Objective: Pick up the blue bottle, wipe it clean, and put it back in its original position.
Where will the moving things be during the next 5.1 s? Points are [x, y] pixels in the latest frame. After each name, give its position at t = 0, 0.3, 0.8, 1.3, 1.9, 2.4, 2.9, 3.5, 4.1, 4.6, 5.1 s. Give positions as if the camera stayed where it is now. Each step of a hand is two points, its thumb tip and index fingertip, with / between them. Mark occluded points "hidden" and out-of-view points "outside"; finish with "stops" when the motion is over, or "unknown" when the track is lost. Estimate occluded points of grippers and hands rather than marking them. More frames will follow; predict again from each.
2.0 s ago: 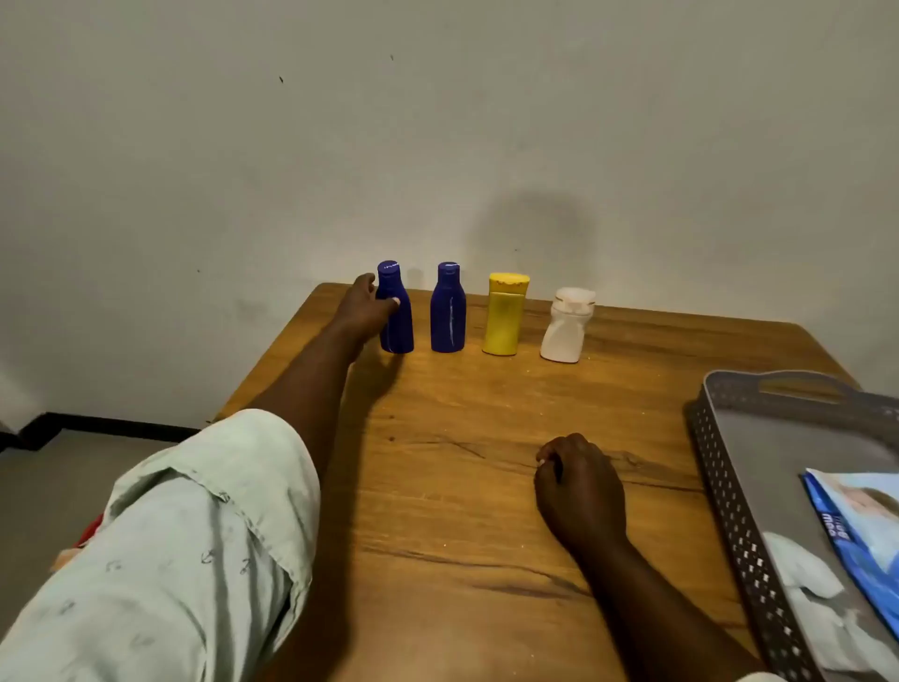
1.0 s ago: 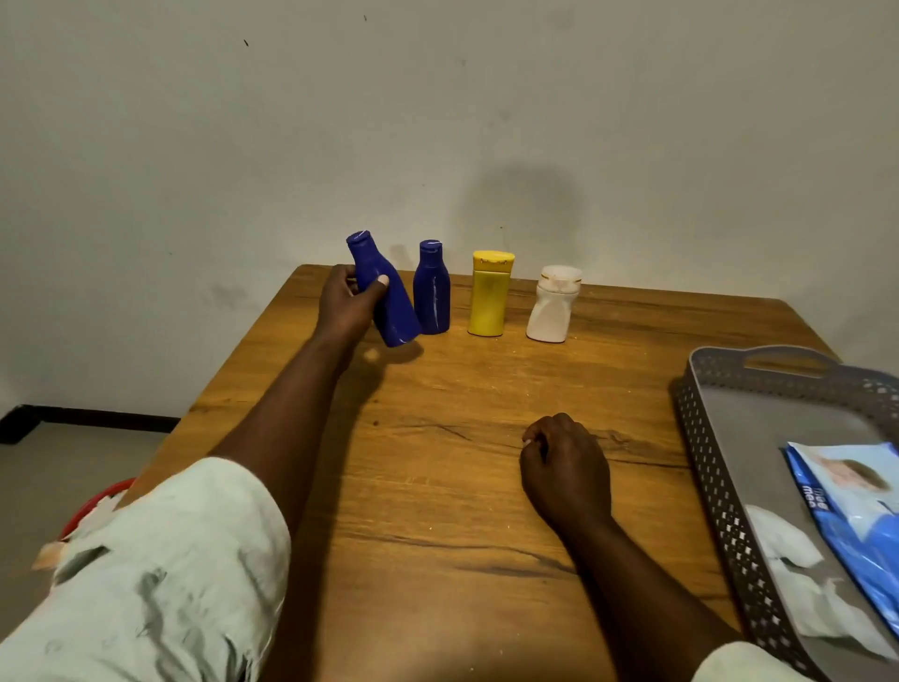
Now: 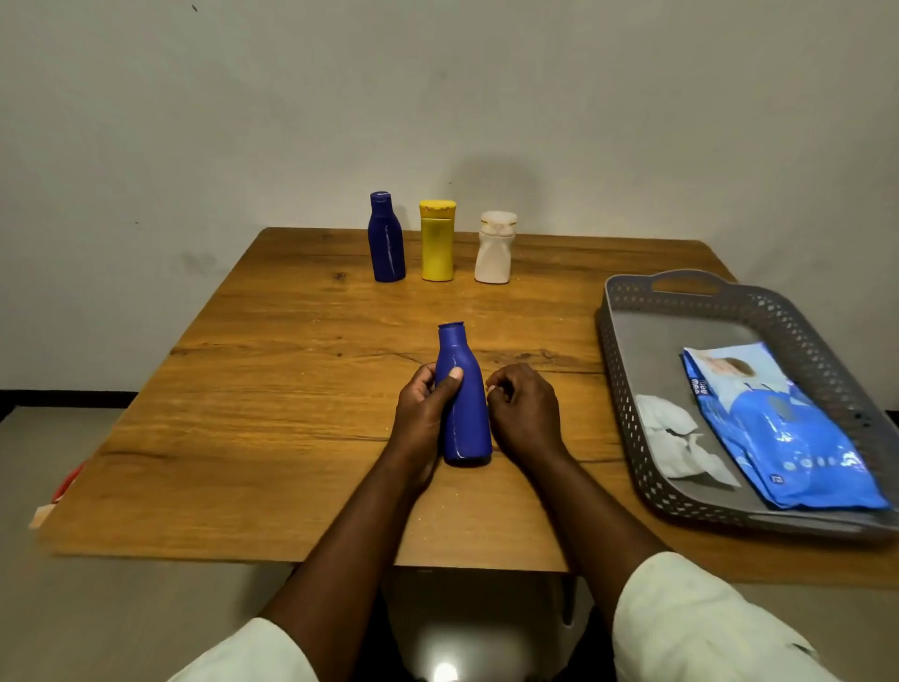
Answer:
blue plastic bottle: [462, 397] [463, 404] [463, 408] [465, 408] [467, 408] [545, 384] [665, 395] [656, 397] [623, 396] [391, 387] [383, 396]
white wet wipe: hidden hidden hidden hidden hidden hidden [790, 403] [793, 393] [750, 330] [461, 355] [455, 404]
left hand: [464, 371]/[466, 365] [464, 380]/[466, 372] [466, 383]/[465, 371] [470, 383]/[466, 372] [466, 384]/[468, 373] [553, 360]/[551, 352] [675, 368]/[674, 360] [658, 372]/[663, 361] [627, 369]/[629, 362] [394, 359]/[392, 358] [383, 371]/[383, 367]
right hand: [495, 386]/[489, 387] [503, 403]/[495, 397] [538, 385]/[526, 371] [768, 382]/[758, 380] [784, 415]/[772, 413] [775, 411]/[767, 416] [807, 397]/[818, 413] [796, 383]/[800, 388] [771, 303]/[770, 301] [471, 343]/[470, 337] [465, 385]/[465, 382]

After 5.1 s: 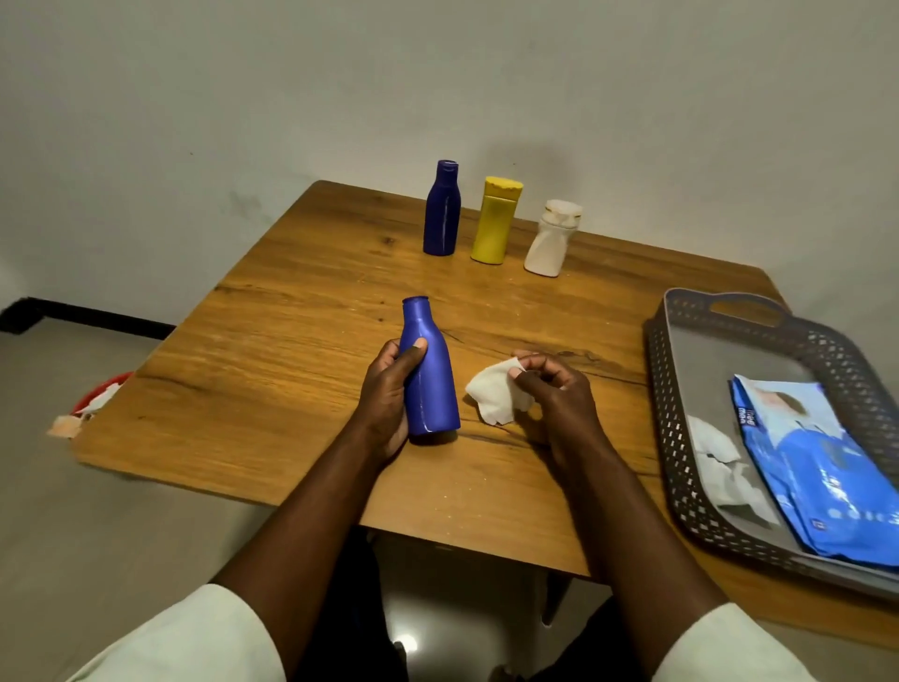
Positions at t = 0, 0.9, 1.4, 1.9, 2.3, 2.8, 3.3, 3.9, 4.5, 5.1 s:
blue plastic bottle: [427, 368] [450, 372] [450, 373] [448, 371] [449, 372] [453, 377] [443, 380] [453, 378] [461, 388] [448, 376]
white wet wipe: [499, 389] [529, 346] [465, 329] [443, 421] [471, 410] [461, 311] [444, 371] [483, 415] [463, 332] [471, 427]
left hand: [431, 344]/[431, 340] [437, 328]/[481, 350] [439, 335]/[476, 347] [435, 330]/[474, 352] [433, 329]/[476, 350] [448, 332]/[484, 342] [440, 331]/[478, 348] [445, 324]/[469, 353] [450, 340]/[475, 337] [426, 333]/[456, 341]
right hand: [512, 373]/[513, 369] [532, 347]/[547, 317] [472, 334]/[469, 328] [452, 446]/[439, 412] [469, 417]/[464, 392] [474, 320]/[462, 306] [438, 405]/[430, 368] [488, 423]/[471, 400] [473, 331]/[470, 330] [483, 459]/[470, 416]

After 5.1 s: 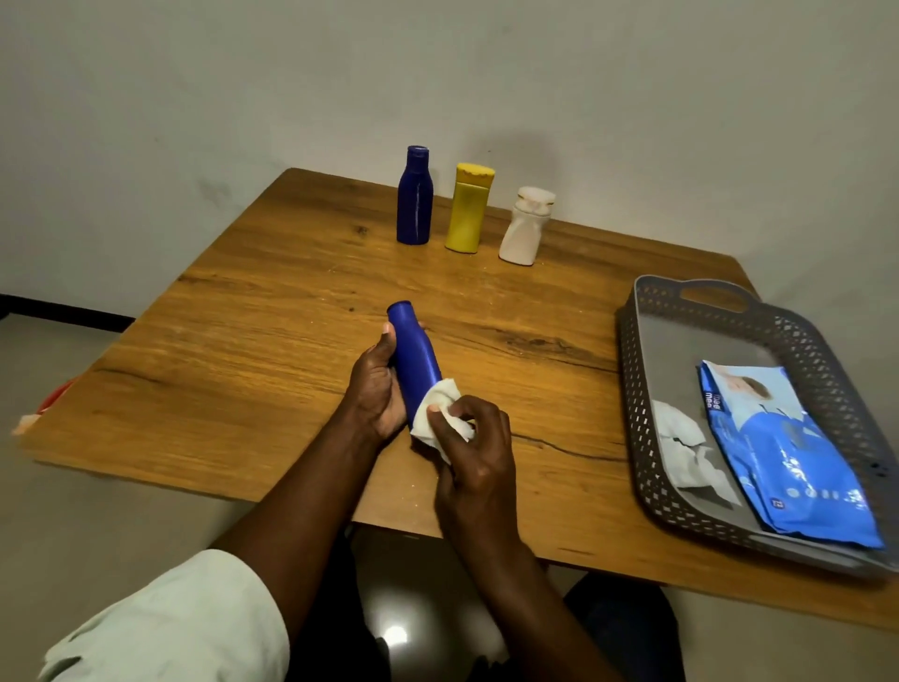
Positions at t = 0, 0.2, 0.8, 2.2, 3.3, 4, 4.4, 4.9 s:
blue plastic bottle: [417, 366] [414, 356] [416, 355] [430, 380] [434, 385] [430, 380] [439, 391] [428, 376]
white wet wipe: [438, 416] [440, 398] [436, 411] [451, 308] [456, 333] [471, 414] [453, 332] [451, 421]
left hand: [394, 322]/[425, 330] [398, 312]/[424, 330] [397, 313]/[421, 336] [417, 337]/[458, 353] [420, 342]/[459, 354] [413, 335]/[458, 356] [436, 347]/[458, 351] [403, 343]/[431, 353]
right hand: [451, 448]/[437, 405] [453, 432]/[438, 384] [452, 423]/[445, 385] [473, 312]/[461, 289] [477, 343]/[464, 322] [479, 425]/[464, 394] [470, 338]/[457, 325] [474, 456]/[462, 402]

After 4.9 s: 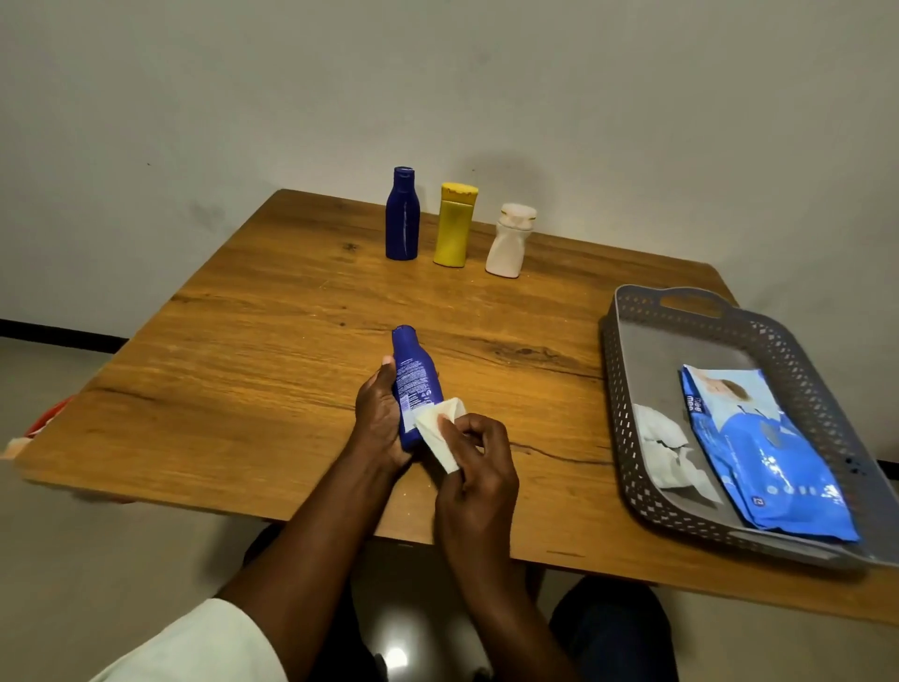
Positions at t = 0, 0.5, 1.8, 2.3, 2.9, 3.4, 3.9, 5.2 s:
blue plastic bottle: [417, 387] [423, 374] [414, 381] [420, 399] [422, 394] [419, 387] [431, 370] [452, 376]
white wet wipe: [440, 429] [441, 454] [418, 448] [485, 378] [441, 414] [449, 425] [493, 439] [517, 357]
left hand: [393, 355]/[420, 364] [394, 351]/[417, 352] [418, 356]/[436, 361] [420, 361]/[451, 369] [407, 358]/[440, 366] [392, 363]/[423, 366] [443, 360]/[422, 325] [468, 395]/[466, 342]
right hand: [463, 463]/[450, 410] [448, 469]/[433, 435] [442, 477]/[417, 426] [494, 394]/[489, 355] [464, 435]/[438, 407] [453, 457]/[453, 408] [489, 448]/[490, 418] [521, 363]/[526, 318]

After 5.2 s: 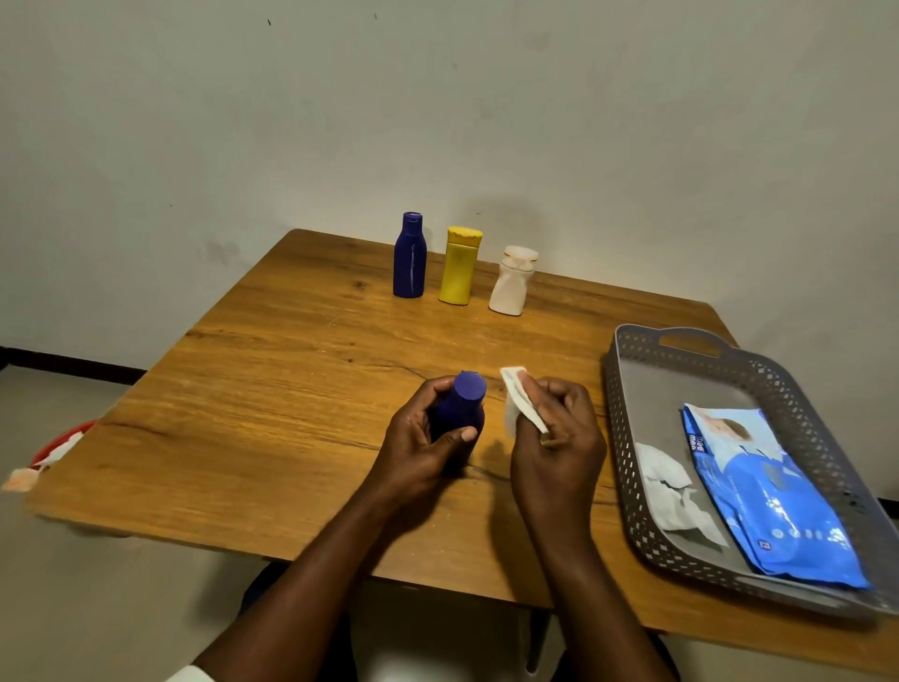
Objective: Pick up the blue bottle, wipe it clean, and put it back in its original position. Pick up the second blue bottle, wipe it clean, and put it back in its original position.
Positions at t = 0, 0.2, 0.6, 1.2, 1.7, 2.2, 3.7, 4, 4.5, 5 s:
blue plastic bottle: [457, 415] [451, 428] [444, 412] [426, 374] [378, 271] [370, 245] [371, 253] stops
blue plastic bottle: [409, 257] [409, 257] [409, 257] [409, 257] [409, 257] [409, 257] [411, 254] [416, 253] [432, 353] [443, 471]
white wet wipe: [520, 398] [471, 389] [471, 407] [483, 401] [475, 415] [474, 418] [474, 418] [473, 417] [492, 411] [521, 434]
left hand: [473, 434]/[470, 382] [476, 434]/[484, 384] [469, 426]/[474, 378] [441, 378]/[429, 333] [384, 278]/[377, 240] [375, 245]/[369, 219] [417, 230]/[413, 194] [415, 242]/[418, 217] [415, 290]/[417, 286] [433, 405]/[459, 409]
right hand: [524, 404]/[528, 360] [482, 406]/[468, 367] [480, 429]/[467, 397] [491, 396]/[486, 378] [473, 404]/[467, 395] [476, 408]/[466, 398] [474, 407]/[466, 399] [475, 410]/[464, 400] [490, 405]/[485, 389] [519, 429]/[524, 413]

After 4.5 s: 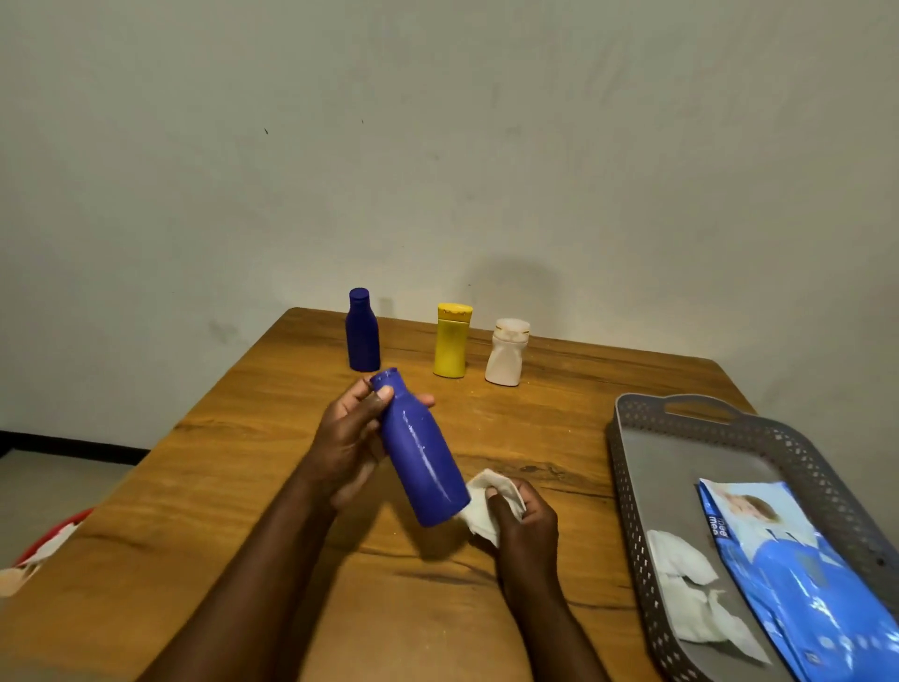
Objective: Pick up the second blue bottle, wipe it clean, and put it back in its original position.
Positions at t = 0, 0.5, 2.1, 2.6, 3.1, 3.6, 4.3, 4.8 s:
blue plastic bottle: [420, 450] [439, 584] [412, 582] [428, 578] [433, 595] [444, 561] [446, 522] [442, 518]
white wet wipe: [490, 503] [522, 531] [402, 608] [457, 665] [445, 513] [489, 612] [484, 541] [480, 605]
left hand: [399, 387]/[403, 376] [425, 503]/[455, 503] [416, 513]/[438, 520] [417, 503]/[449, 515] [445, 521]/[457, 501] [418, 498]/[435, 505] [424, 506]/[455, 503] [418, 508]/[437, 501]
right hand: [488, 495]/[481, 480] [520, 524]/[524, 507] [410, 629]/[399, 593] [456, 675]/[441, 648] [444, 514]/[435, 510] [498, 639]/[486, 588] [512, 568]/[494, 511] [501, 610]/[489, 563]

